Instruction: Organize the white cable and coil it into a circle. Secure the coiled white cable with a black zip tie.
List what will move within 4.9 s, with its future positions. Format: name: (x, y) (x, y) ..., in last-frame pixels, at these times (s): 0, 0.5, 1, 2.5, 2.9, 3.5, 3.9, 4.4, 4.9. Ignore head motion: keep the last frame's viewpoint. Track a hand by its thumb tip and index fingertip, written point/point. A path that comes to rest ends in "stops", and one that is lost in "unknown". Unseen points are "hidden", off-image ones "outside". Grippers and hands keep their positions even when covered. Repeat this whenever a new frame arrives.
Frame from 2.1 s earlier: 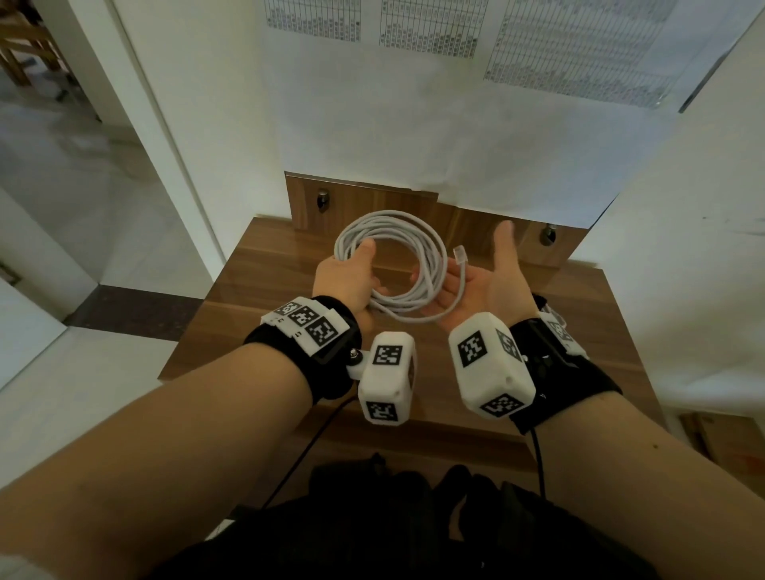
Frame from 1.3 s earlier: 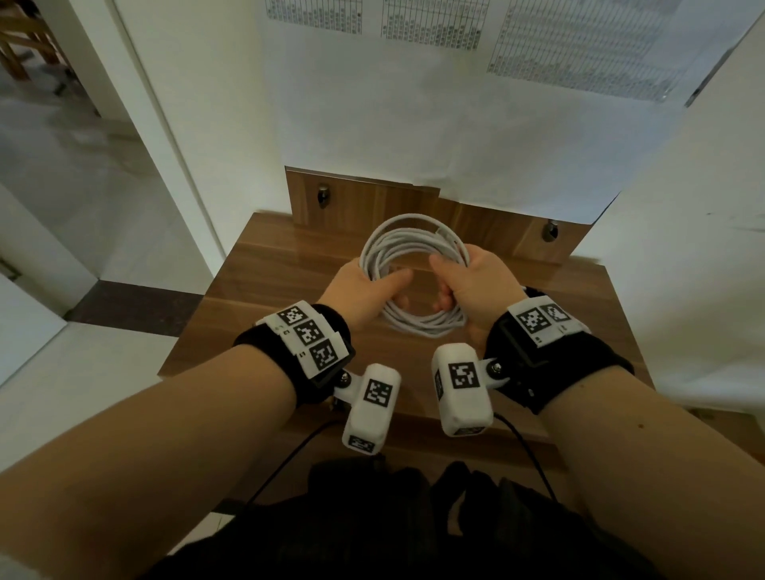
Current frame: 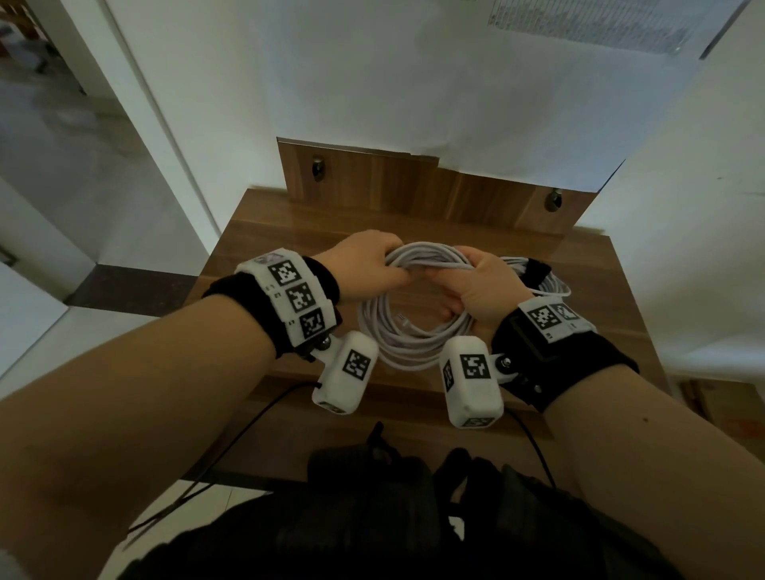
white cable coil: (417, 306) (403, 346) (366, 374) (353, 378) (354, 378) (346, 380) (333, 371) (329, 385) (314, 387)
black strap tie: hidden hidden (360, 462) (360, 462) (360, 462) (360, 462) (360, 462) (360, 462) (340, 475)
left hand: (414, 275)/(404, 276) (412, 289)/(404, 316) (375, 326)/(362, 346) (362, 333)/(351, 350) (364, 333)/(353, 351) (356, 336)/(341, 349) (343, 327)/(327, 342) (340, 340)/(323, 355) (324, 342)/(311, 358)
right hand: (422, 266)/(421, 261) (408, 305)/(407, 304) (387, 357)/(385, 361) (394, 433)/(388, 432) (388, 430)/(382, 442) (383, 429)/(383, 440) (369, 410)/(365, 450) (374, 410)/(373, 454) (355, 414)/(357, 455)

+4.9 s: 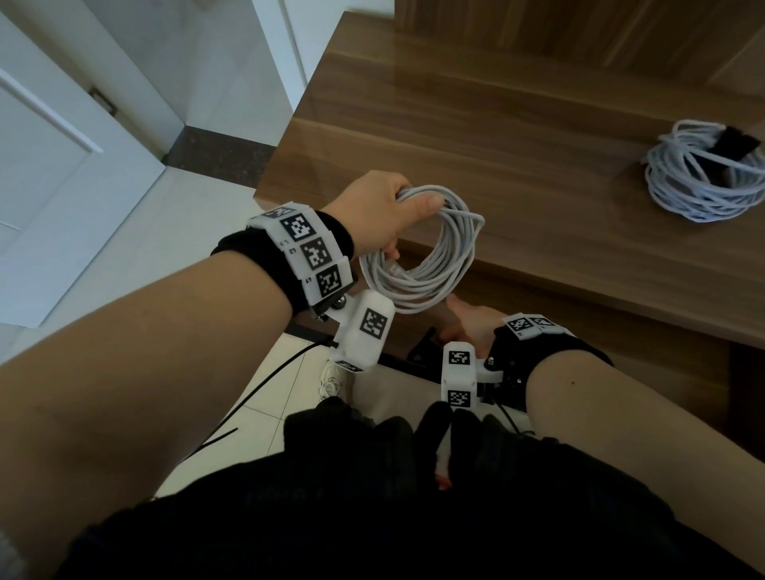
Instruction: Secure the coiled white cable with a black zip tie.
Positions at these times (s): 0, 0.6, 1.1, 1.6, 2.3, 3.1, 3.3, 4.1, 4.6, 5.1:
white cable coil: (422, 249) (456, 209) (521, 146) (567, 169) (533, 116) (555, 136) (566, 138) (517, 151) (543, 157) (542, 161)
black strap tie: (427, 348) (488, 313) (661, 137) (720, 84) (655, 79) (697, 30) (710, 24) (636, 10) (651, 67) (697, 18)
left hand: (443, 195)/(421, 216) (486, 142)/(445, 170) (564, 61)/(512, 99) (660, 109)/(706, 11) (584, 24)/(588, 27) (626, 61)/outside (646, 50)/(630, 64) (533, 59)/(522, 90) (620, 98)/(628, 93) (627, 104)/(668, 69)
right hand: (446, 294)/(443, 334) (497, 282)/(494, 276) (672, 115)/(703, 72) (692, 95)/(714, 38) (628, 79)/(633, 72) (679, 20)/(653, 20) (672, 12)/outside (660, 2)/(643, 1) (623, 6)/(600, 123) (673, 21)/outside

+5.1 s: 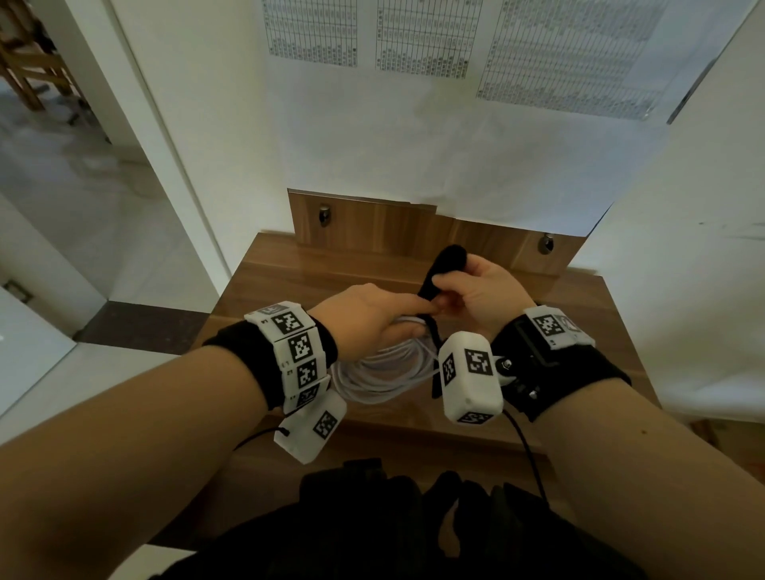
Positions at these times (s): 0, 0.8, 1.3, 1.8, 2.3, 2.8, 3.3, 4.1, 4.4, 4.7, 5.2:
white cable coil: (384, 360) (376, 313) (378, 334) (387, 342) (392, 319) (400, 329) (402, 328) (392, 370) stops
black strap tie: (435, 291) (427, 296) (400, 307) (432, 317) (414, 300) (405, 294) (413, 276) (427, 300) (420, 301) (429, 313) (430, 298)
left hand: (423, 325)/(443, 301) (390, 264)/(391, 261) (396, 286)/(401, 284) (423, 300)/(424, 258) (403, 258)/(399, 270) (410, 263)/(409, 284) (408, 260)/(417, 275) (419, 310)/(422, 323) (410, 307)/(410, 321) (416, 321)/(417, 325) (421, 321)/(421, 322)
right hand: (437, 278)/(434, 268) (415, 267)/(408, 261) (411, 270)/(403, 278) (410, 273)/(420, 275) (410, 279)/(409, 254) (405, 300)/(406, 290) (439, 246)/(390, 288) (432, 254)/(421, 259) (410, 264)/(418, 266) (442, 281)/(412, 279) (433, 276)/(428, 264)

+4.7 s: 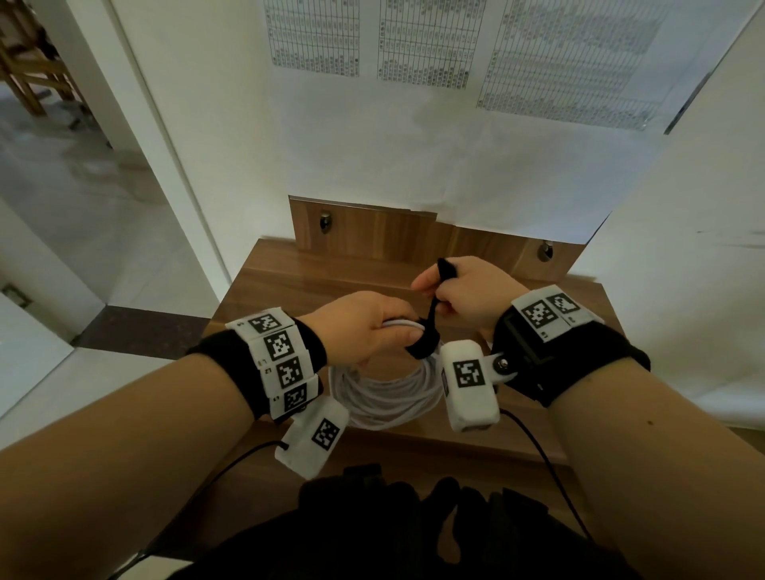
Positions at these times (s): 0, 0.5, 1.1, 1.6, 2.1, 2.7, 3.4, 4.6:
white cable coil: (387, 378) (390, 374) (385, 339) (386, 325) (392, 321) (399, 338) (388, 355) (399, 343)
black strap tie: (430, 321) (432, 306) (394, 288) (391, 280) (401, 282) (414, 290) (411, 299) (419, 289)
left hand: (417, 329)/(419, 333) (422, 330)/(423, 330) (389, 274)/(387, 295) (386, 261)/(389, 286) (398, 275)/(400, 273) (408, 294)/(417, 279) (408, 301)/(411, 300) (414, 296)/(401, 292)
right hand: (443, 289)/(413, 287) (434, 284)/(429, 272) (392, 314)/(392, 300) (391, 294)/(371, 290) (395, 305)/(407, 262) (418, 312)/(396, 305) (401, 303)/(395, 296) (413, 293)/(410, 278)

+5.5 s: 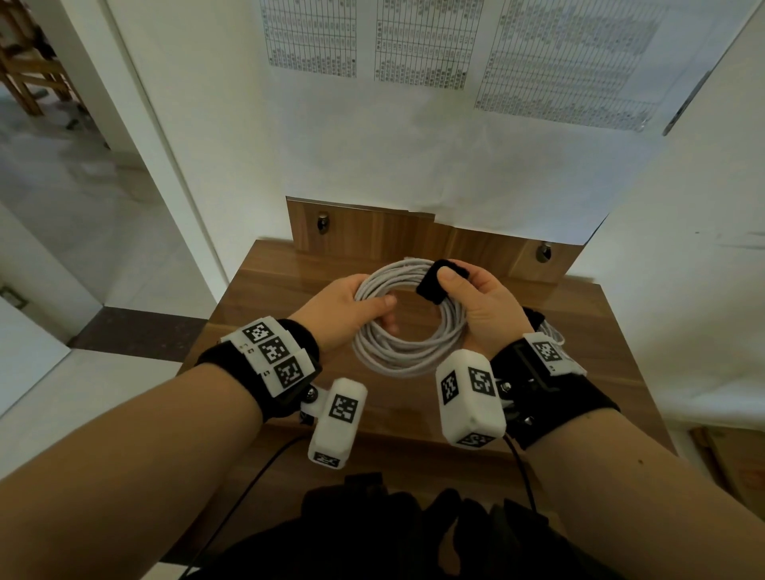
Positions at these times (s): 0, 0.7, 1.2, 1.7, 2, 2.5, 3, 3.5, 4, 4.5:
white cable coil: (410, 317) (407, 322) (413, 296) (427, 331) (441, 344) (465, 317) (472, 308) (473, 312) (467, 313) (452, 315)
black strap tie: (439, 281) (387, 271) (369, 260) (396, 320) (411, 339) (438, 323) (451, 319) (451, 323) (447, 323) (430, 328)
white cable coil with black strap: (541, 329) (541, 329) (541, 329) (541, 329) (541, 329) (541, 329) (527, 328) (526, 325) (522, 319) (515, 326)
left hand: (394, 300)/(395, 296) (411, 287)/(406, 287) (397, 266)/(388, 288) (415, 303)/(408, 315) (423, 318)/(420, 328) (442, 306)/(439, 313) (449, 304)/(453, 312) (451, 307)/(451, 315) (446, 307)/(446, 314) (429, 312)/(429, 320)
right hand: (433, 265)/(435, 269) (423, 313)/(412, 294) (427, 296)/(433, 301) (443, 322)/(443, 322) (452, 326)/(454, 331) (535, 305)/(532, 309) (551, 332)/(566, 347) (534, 343)/(542, 344) (537, 326)/(544, 339) (535, 332)/(540, 342)

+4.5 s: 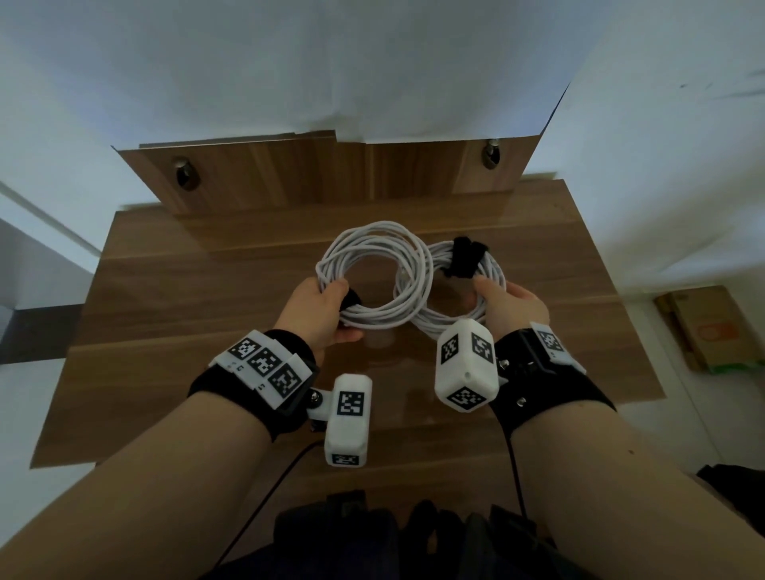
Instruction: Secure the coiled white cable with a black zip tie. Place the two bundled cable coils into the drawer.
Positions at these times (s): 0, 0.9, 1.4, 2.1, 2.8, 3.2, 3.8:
white cable coil: (375, 275) (263, 357) (243, 390) (227, 442) (249, 510) (230, 533) (201, 524)
black strap tie: (349, 299) (236, 392) (218, 427) (198, 480) (212, 539) (189, 558) hidden
white cable coil with black strap: (451, 287) (359, 376) (351, 412) (349, 438) (351, 504) (331, 526) (306, 501)
left hand: (342, 279)/(347, 287) (219, 373)/(234, 375) (200, 411)/(214, 409) (190, 459)/(202, 462) (212, 519)/(219, 524) (196, 533)/(197, 554) (170, 523)/(160, 549)
right hand: (482, 276)/(492, 283) (395, 344)/(415, 335) (386, 377)/(407, 368) (382, 410)/(401, 402) (382, 472)/(380, 480) (358, 484)/(359, 495) (327, 481)/(340, 476)

